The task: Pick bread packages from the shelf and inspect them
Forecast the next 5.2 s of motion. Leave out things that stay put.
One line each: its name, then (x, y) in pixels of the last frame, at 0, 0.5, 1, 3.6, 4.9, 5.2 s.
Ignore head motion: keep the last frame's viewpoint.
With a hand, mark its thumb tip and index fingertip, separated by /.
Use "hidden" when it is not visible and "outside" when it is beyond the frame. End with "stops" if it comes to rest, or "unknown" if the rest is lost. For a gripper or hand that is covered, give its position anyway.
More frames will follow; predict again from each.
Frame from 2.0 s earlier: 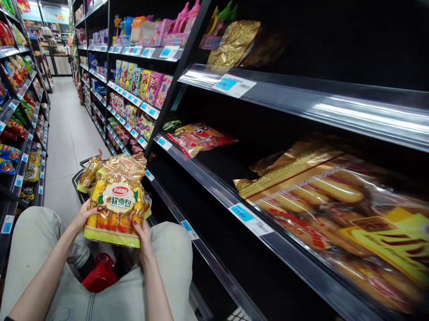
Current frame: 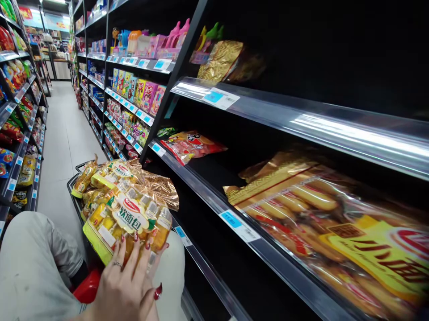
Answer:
yellow and gold soft bread package: (131, 221) (126, 233) (117, 221) stops
left hand: (145, 284)/(143, 245) (96, 218)/(105, 214) (100, 223)/(103, 209) stops

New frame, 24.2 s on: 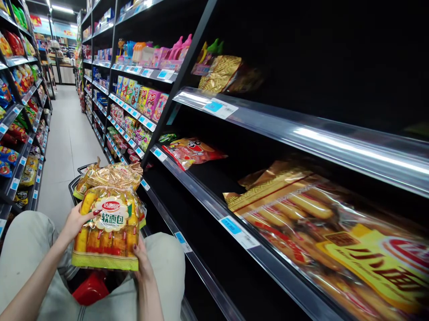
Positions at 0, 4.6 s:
yellow and gold soft bread package: (109, 223) (210, 268)
left hand: (98, 214)/(94, 203) (132, 247)/(139, 212)
right hand: (134, 244)/(131, 223) (288, 286)/(286, 268)

